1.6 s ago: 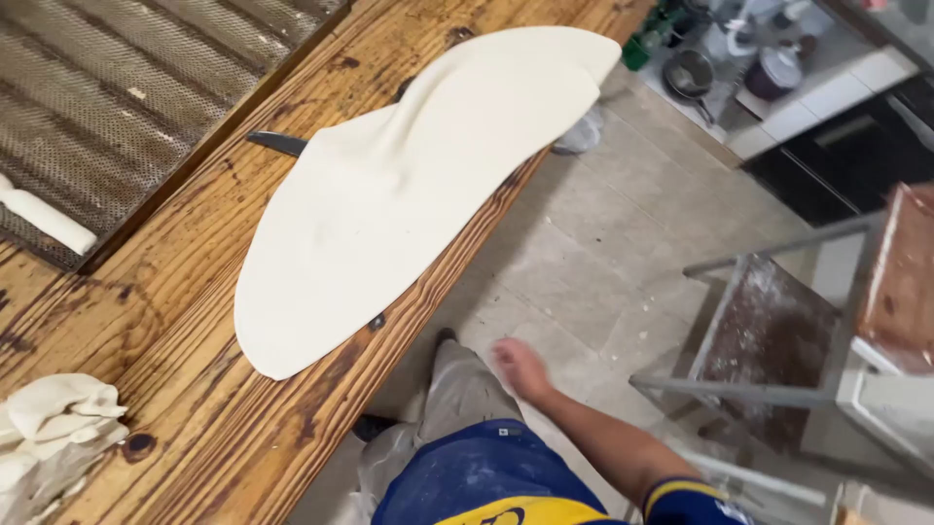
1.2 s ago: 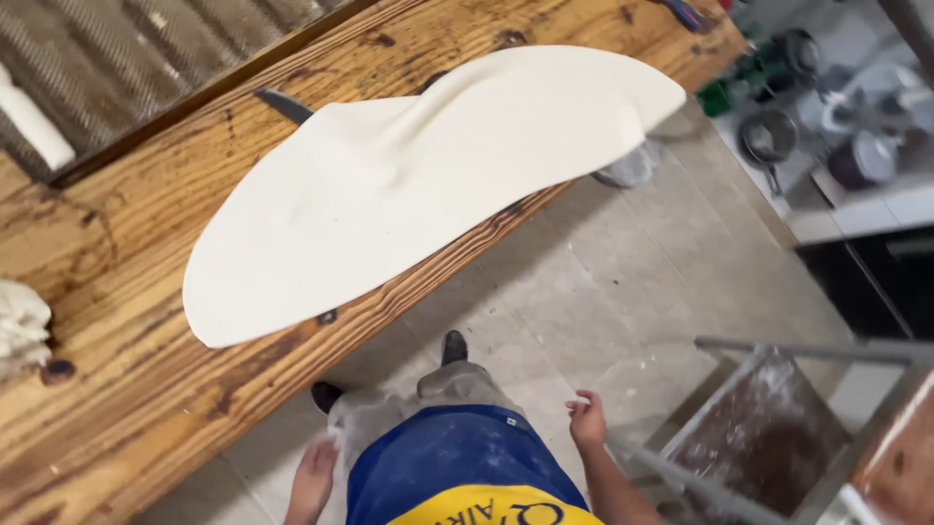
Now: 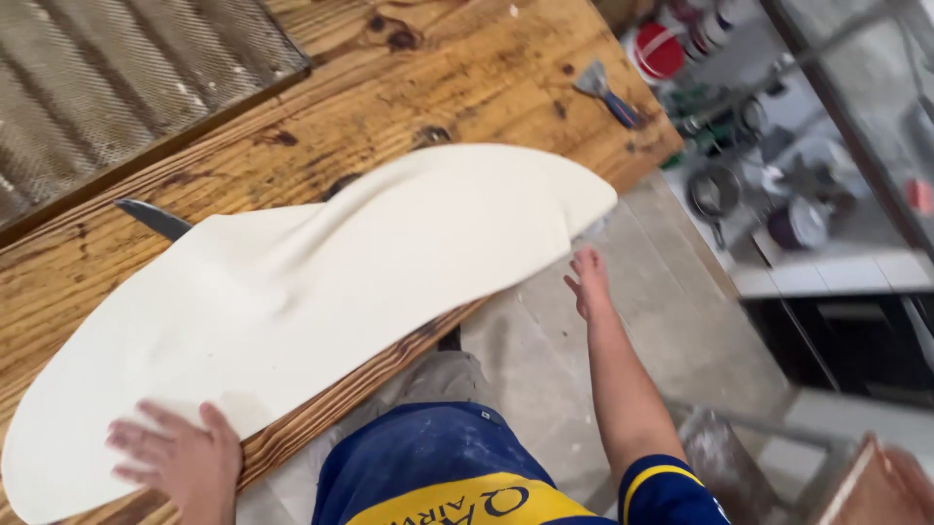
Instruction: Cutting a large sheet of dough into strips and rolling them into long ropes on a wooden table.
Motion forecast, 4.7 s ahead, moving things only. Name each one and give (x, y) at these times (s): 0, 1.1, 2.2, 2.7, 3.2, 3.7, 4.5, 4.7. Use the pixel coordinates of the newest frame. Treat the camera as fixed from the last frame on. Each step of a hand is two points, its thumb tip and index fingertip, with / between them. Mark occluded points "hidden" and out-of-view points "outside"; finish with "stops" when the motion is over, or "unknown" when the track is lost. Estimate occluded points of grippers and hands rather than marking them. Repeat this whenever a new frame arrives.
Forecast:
large dough sheet: (299, 299) (330, 286) (284, 300) (317, 280) (323, 281) (322, 288) (333, 303) (334, 302)
kitchen knife: (156, 219) (156, 219) (156, 219) (156, 219) (156, 219) (145, 221) (361, 55) (393, 70)
left hand: (204, 402)/(134, 409) (511, 225)/(493, 196) (358, 372)/(344, 351) (245, 403)/(234, 385) (107, 363)/(47, 384) (66, 407)/(32, 447) outside outside
right hand: (585, 249)/(588, 247) (606, 70)/(624, 58) (336, 196)/(343, 197) (314, 178)/(310, 168) (229, 205)/(217, 186) (145, 235)/(145, 217) (393, 19)/(399, 27) (432, 59)/(436, 64)

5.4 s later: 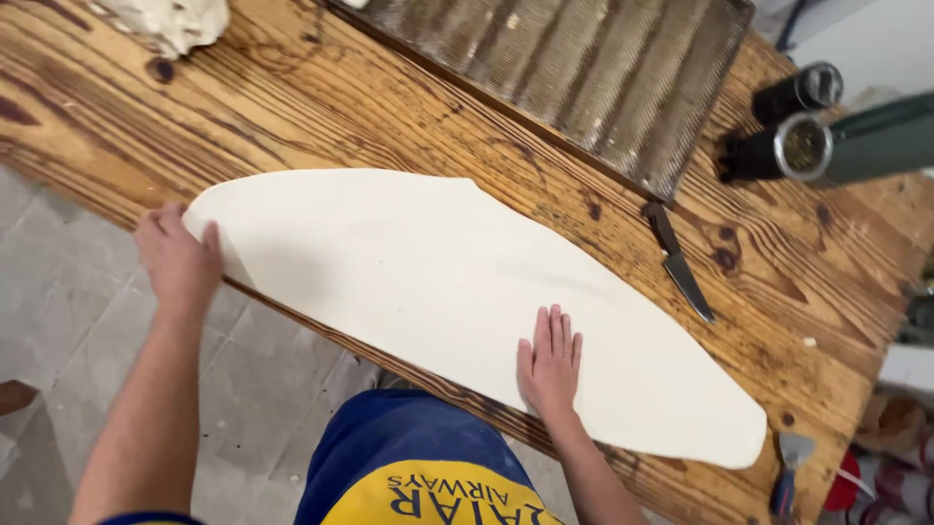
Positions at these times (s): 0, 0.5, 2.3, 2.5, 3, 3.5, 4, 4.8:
large dough sheet: (467, 299) (451, 269) (415, 242) (415, 242) (415, 242) (415, 242) (416, 252) (460, 281)
left hand: (212, 225)/(184, 211) (462, 350)/(444, 301) unknown
right hand: (528, 341)/(549, 309) (730, 438)/(763, 459) (331, 328)/(354, 283) (308, 303)/(316, 262) (235, 272)/(241, 279) (259, 263)/(275, 237) (225, 265)/(226, 240) (259, 246)/(281, 205)

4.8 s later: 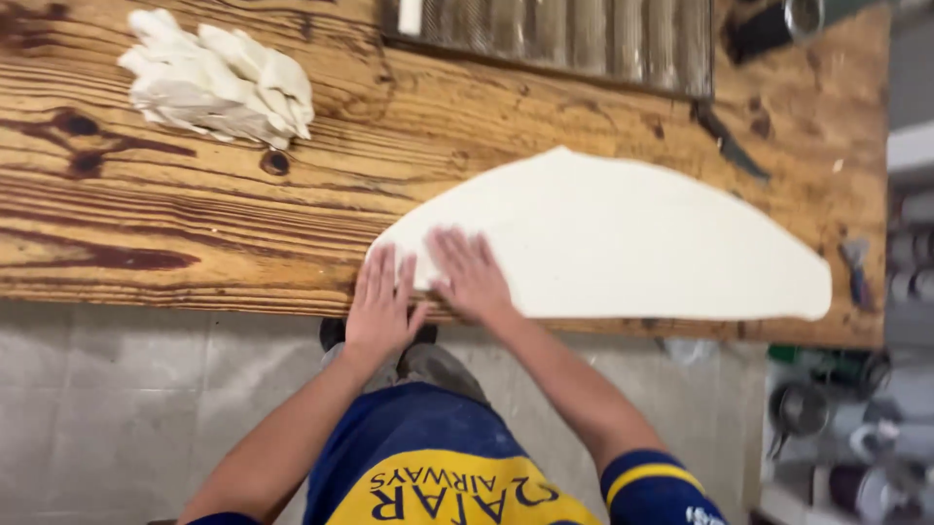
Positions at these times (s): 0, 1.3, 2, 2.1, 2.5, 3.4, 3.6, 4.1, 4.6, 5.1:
large dough sheet: (598, 241) (600, 234) (585, 225) (584, 219) (598, 216) (618, 228) (621, 223) (647, 226) stops
left hand: (426, 306)/(411, 260) (535, 307)/(541, 266) (596, 308)/(607, 274) (602, 300)/(606, 264) (648, 298)/(647, 262) (706, 318)/(716, 284) (711, 306)/(715, 271) (754, 311)/(756, 273) (792, 304)/(798, 271) (821, 305)/(827, 271)
right hand: (432, 285)/(433, 242) (567, 270)/(575, 234) (618, 286)/(631, 250) (636, 257)/(654, 224) (671, 265)/(689, 235) (730, 294)/(738, 267) (742, 278)/(755, 248) (777, 274)/(791, 247) (777, 292)/(790, 265) (797, 294)/(798, 266)

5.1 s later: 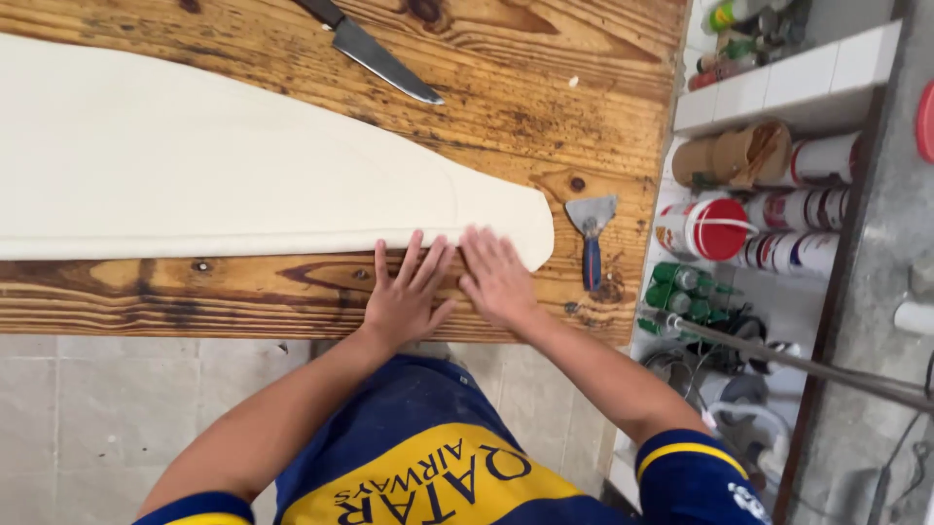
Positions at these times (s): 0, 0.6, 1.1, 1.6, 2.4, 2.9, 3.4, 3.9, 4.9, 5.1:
large dough sheet: (190, 160) (85, 162) (162, 154) stops
kitchen knife: (358, 44) (358, 44) outside outside outside outside outside (77, 225) (527, 224) (575, 228)
left hand: (457, 299)/(460, 248) (279, 265)/(275, 232) (32, 323)/outside outside outside outside outside outside (495, 302)/(503, 263) (514, 301)/(526, 262)
right hand: (462, 277)/(464, 236) (485, 207)/(491, 169) (281, 17)/outside outside outside outside outside (91, 220)/(5, 222) (590, 237)/(536, 233) (652, 247)/(595, 241)

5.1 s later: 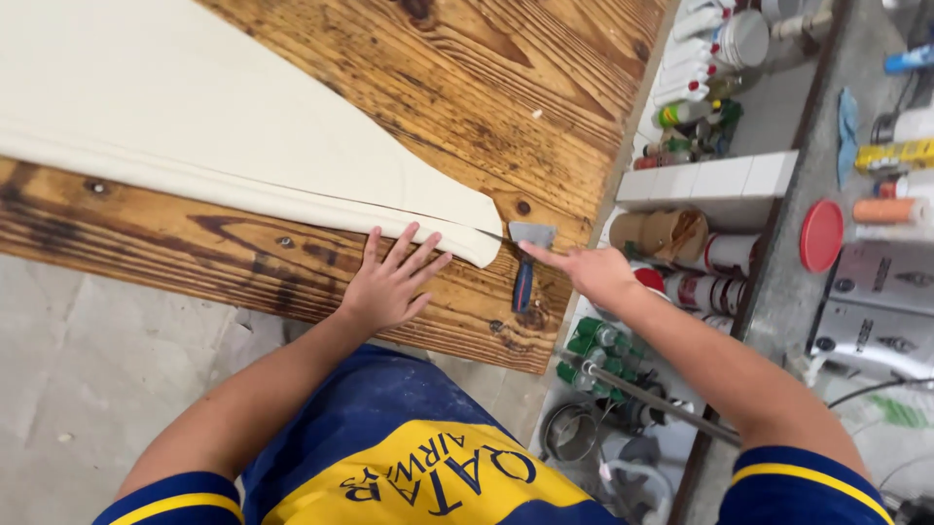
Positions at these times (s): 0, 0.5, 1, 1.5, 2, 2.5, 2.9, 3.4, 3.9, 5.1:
kitchen knife: (508, 241) (512, 297) (433, 270) (351, 247) (164, 221) outside outside outside outside outside
left hand: (433, 292)/(452, 254) (453, 257)/(470, 211) (351, 248)/(365, 196) (182, 227)/(190, 169) outside outside outside outside outside outside
right hand: (573, 265)/(523, 249) (504, 324)/(525, 276) (428, 296)/(442, 247) (346, 288)/(353, 245) (136, 256)/(147, 233) outside outside outside outside outside

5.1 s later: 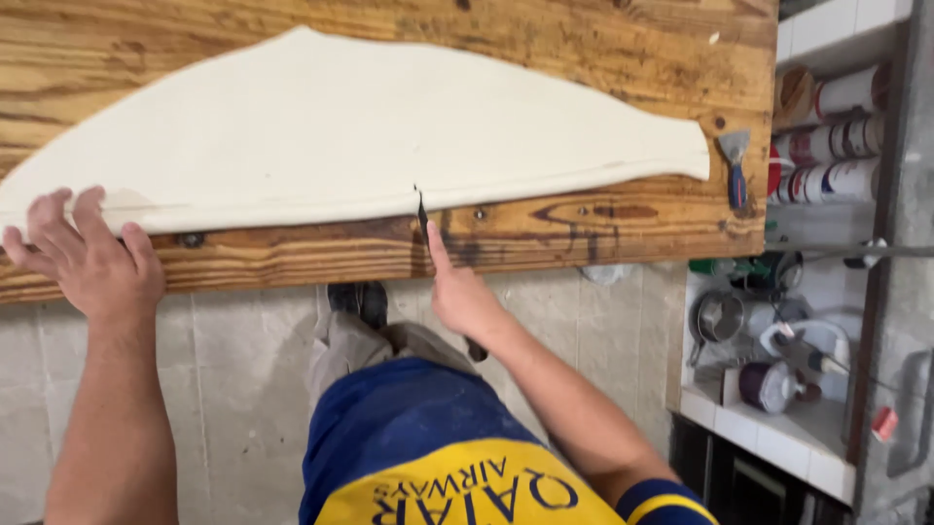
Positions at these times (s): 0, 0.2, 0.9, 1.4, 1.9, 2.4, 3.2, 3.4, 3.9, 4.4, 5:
kitchen knife: (430, 248) (455, 275) (557, 179) (551, 185) (653, 205) (670, 211) (631, 202) stops
short rolled dough piece: hidden hidden hidden hidden hidden (747, 161) (700, 170) (680, 142) (623, 216) (415, 331) (109, 345)
left hand: (119, 219)/(100, 192) (129, 219)/(103, 193) (537, 193)/(490, 162) (545, 189)/(498, 156) (557, 190)/(529, 160) (586, 203)/(576, 169) (520, 260)/(502, 240) (503, 279)/(486, 261) (645, 264)/(616, 222) (431, 367)/(426, 390) (99, 364)/(98, 322)
right hand: (440, 289)/(433, 224) (468, 298)/(460, 246) (605, 192)/(599, 174) (614, 185)/(612, 171) (693, 228)/(705, 192) (724, 230)/(710, 188) (658, 182)/(657, 159) (692, 140)/(687, 139) (634, 212)/(626, 172) (382, 270)/(380, 270) (90, 327)/(102, 339)

